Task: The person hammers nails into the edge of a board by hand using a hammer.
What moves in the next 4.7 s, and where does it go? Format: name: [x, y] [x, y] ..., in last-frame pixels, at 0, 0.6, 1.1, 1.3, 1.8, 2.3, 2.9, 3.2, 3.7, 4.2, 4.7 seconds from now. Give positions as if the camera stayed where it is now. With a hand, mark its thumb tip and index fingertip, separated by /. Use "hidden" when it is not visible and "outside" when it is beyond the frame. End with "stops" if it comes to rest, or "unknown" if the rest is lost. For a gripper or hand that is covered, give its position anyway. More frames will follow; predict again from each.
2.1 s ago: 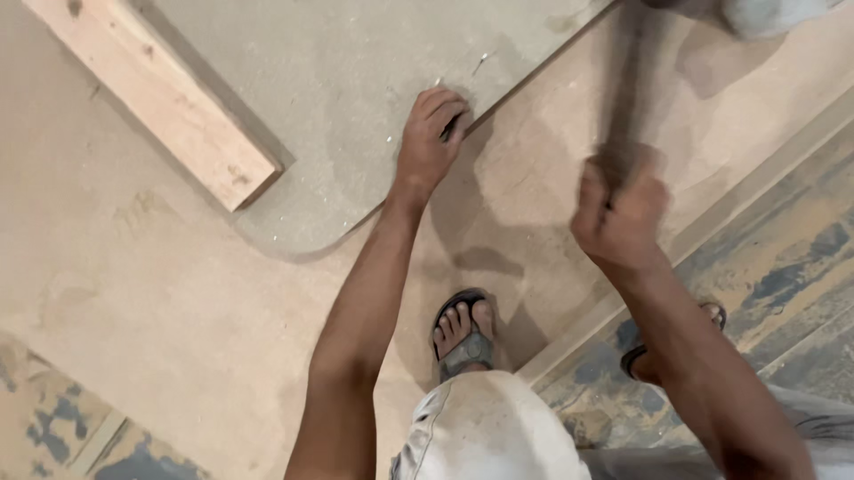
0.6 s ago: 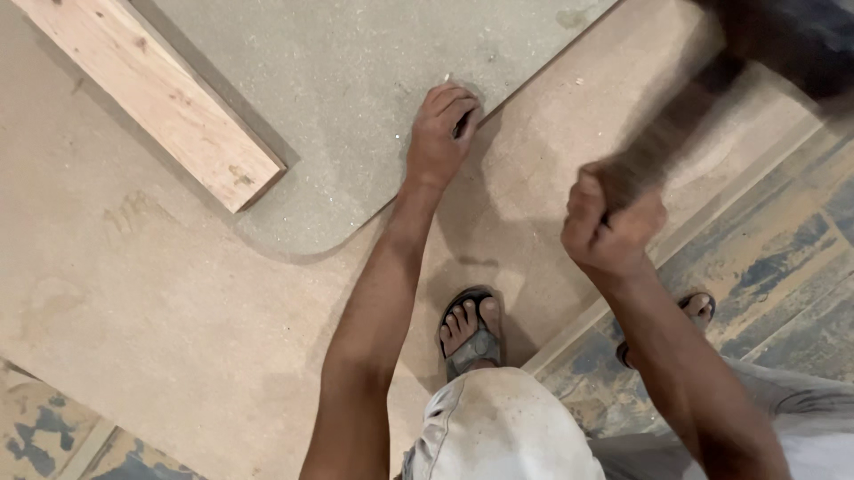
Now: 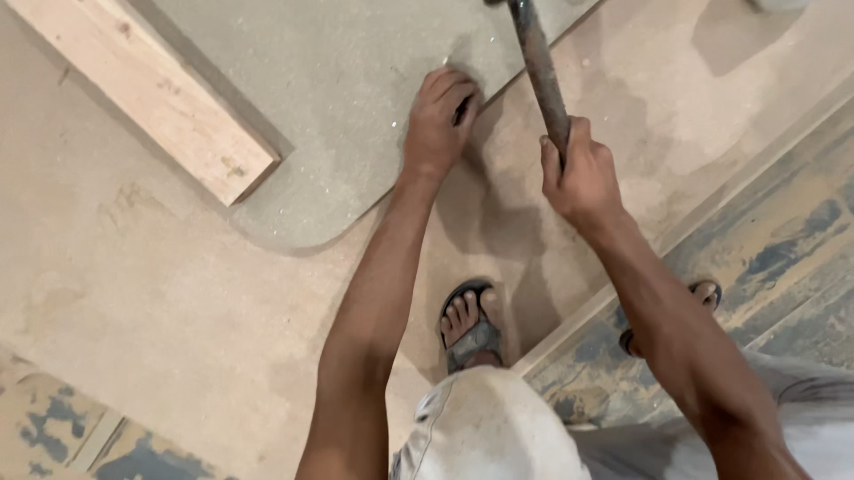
ball-peen hammer: [542, 73] [672, 116] [540, 101] [549, 93] [686, 69] [686, 69] [686, 69] [686, 69] [686, 69] [725, 41] [755, 48]
left hand: [473, 100]/[471, 87] [478, 101]/[476, 88] [476, 102]/[474, 89] [473, 100]/[473, 84] [577, 46]/outside [604, 1]/outside [613, 34]/outside [707, 73]/[702, 8] [758, 21]/outside outside outside
right hand: [544, 141]/[561, 129] [567, 152]/[577, 143] [545, 160]/[564, 154] [551, 142]/[574, 137] [714, 82]/[715, 87] outside outside outside outside [717, 48]/[775, 3] [747, 65]/[731, 53]

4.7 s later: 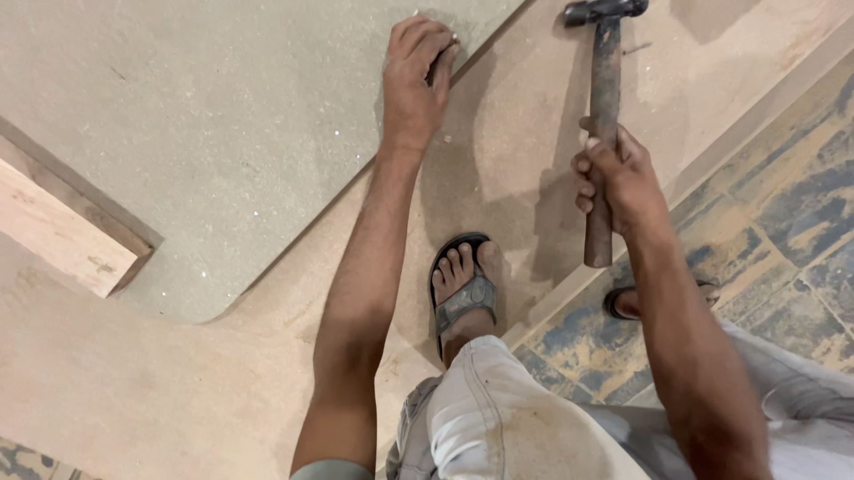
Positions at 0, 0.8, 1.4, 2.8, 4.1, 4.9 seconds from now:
ball-peen hammer: [604, 117] [550, 94] [533, 91] [561, 119] [523, 113] [491, 122]
left hand: [453, 48]/[452, 37] [455, 55]/[450, 39] [453, 55]/[451, 42] [440, 164]/[441, 149] stops
right hand: [590, 140]/[584, 122] [564, 170]/[585, 144] [550, 159]/[569, 137] [547, 170]/[568, 159] [525, 165]/[549, 153] [508, 172]/[525, 155]

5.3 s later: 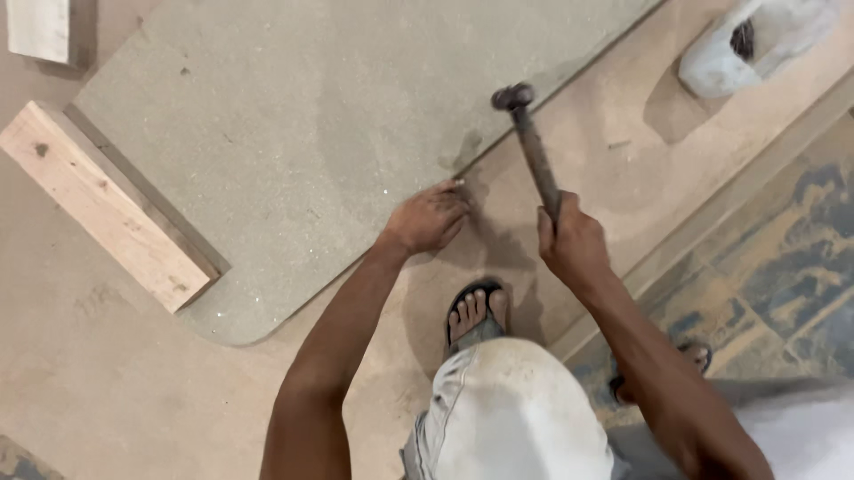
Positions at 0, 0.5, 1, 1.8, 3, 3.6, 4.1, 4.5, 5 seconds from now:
ball-peen hammer: [538, 163] [533, 169] [685, 207] [585, 197] [576, 202] [559, 183] [524, 152] [523, 146] [533, 131]
small metal nail: [618, 144] [618, 144] [565, 131] [470, 108] stops
left hand: [465, 212]/[462, 204] [467, 216]/[469, 204] [607, 139]/[613, 130] [466, 107]/[466, 98] [467, 110]/[467, 104] [466, 111]/[466, 103] [467, 118]/[465, 106] [466, 119]/[463, 108] [456, 118]/[456, 110]
right hand: [543, 212]/[557, 206] [549, 213]/[564, 202] [649, 236]/[648, 243] [566, 230]/[569, 239] [553, 240]/[559, 242] [554, 221]/[559, 221] [541, 193]/[557, 182] [534, 188]/[551, 176] [539, 185]/[557, 177]

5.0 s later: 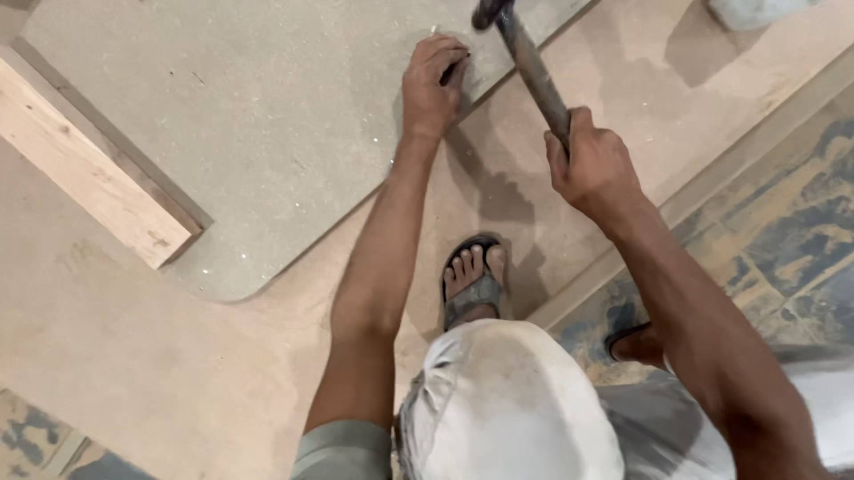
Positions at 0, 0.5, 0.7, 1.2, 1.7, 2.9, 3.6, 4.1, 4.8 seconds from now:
ball-peen hammer: [540, 83] [539, 104] [622, 81] [610, 134] [525, 95] [521, 94] [573, 125] [670, 67] [670, 67]
left hand: [457, 69]/[457, 59] [440, 139]/[459, 111] [436, 139]/[459, 111] [439, 140]/[462, 112] [440, 134]/[462, 108] [429, 147]/[458, 115] [454, 137]/[474, 104] [663, 106]/[681, 38] [695, 79]/[710, 6]
right hand: [545, 144]/[565, 135] [547, 146]/[567, 131] [587, 166]/[606, 148] [543, 157]/[552, 149] [527, 157]/[542, 143] [519, 154]/[534, 139] [564, 147]/[567, 155] outside [825, 13]/[833, 1]

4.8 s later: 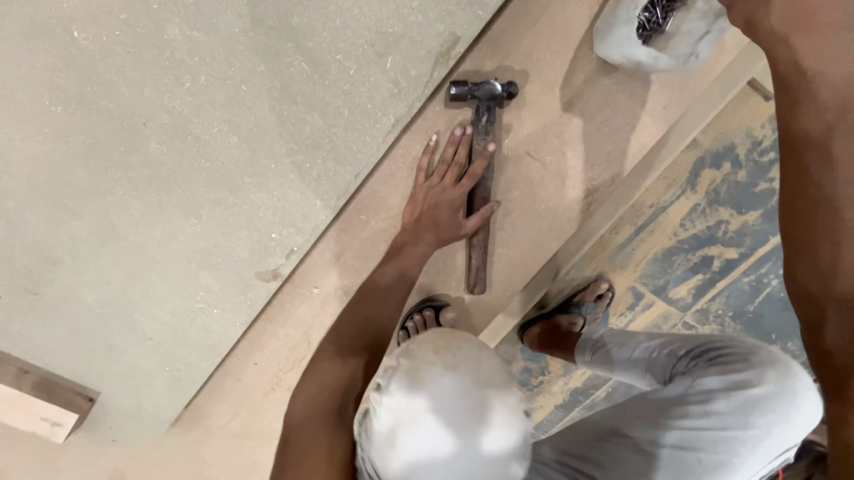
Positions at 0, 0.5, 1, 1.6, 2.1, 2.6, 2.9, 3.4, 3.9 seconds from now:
ball-peen hammer: [480, 176] [480, 176] [480, 176] [480, 176] [480, 176] [479, 185] [488, 201] [486, 207] [475, 222]
small metal nail: hidden hidden hidden [590, 144] [475, 194] [356, 158] [351, 158] [354, 152] [357, 159]
left hand: [498, 207]/[494, 143] [446, 114]/[429, 76] [437, 103]/[441, 85] [457, 168]/[459, 134] [458, 211]/[461, 191] [355, 185]/[351, 173] stops

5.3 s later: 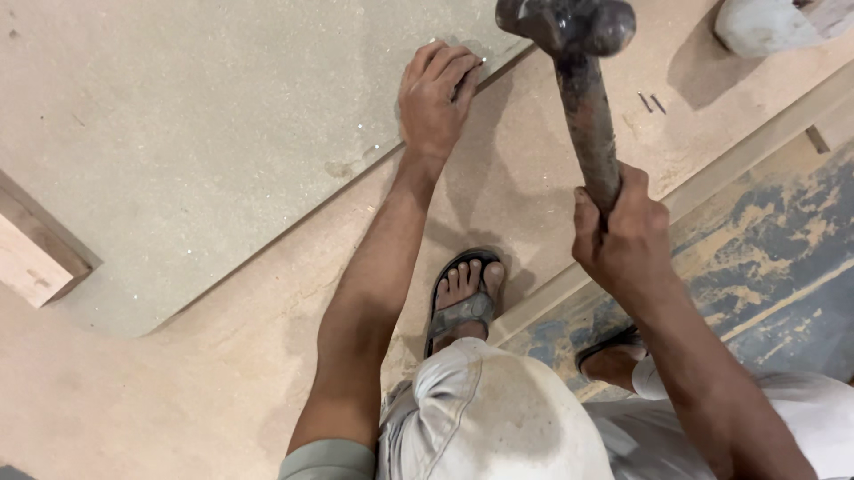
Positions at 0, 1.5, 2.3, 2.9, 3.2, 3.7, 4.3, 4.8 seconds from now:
ball-peen hammer: [590, 127] [559, 115] [550, 113] [533, 123] [670, 202] [524, 111] [577, 143] [514, 123]
left hand: [476, 73]/[473, 61] [466, 81]/[467, 70] [443, 160]/[442, 160] [442, 166]/[444, 160] [443, 159]/[440, 153] [444, 157]/[442, 152] [441, 162]/[440, 153] [447, 162]/[448, 152]
right hand: [582, 195]/[609, 174] [562, 178]/[579, 167] [556, 187]/[567, 182] [524, 184]/[547, 158] [546, 189]/[560, 179] [527, 169]/[543, 162] [533, 188]/[534, 188] [519, 173]/[538, 167]

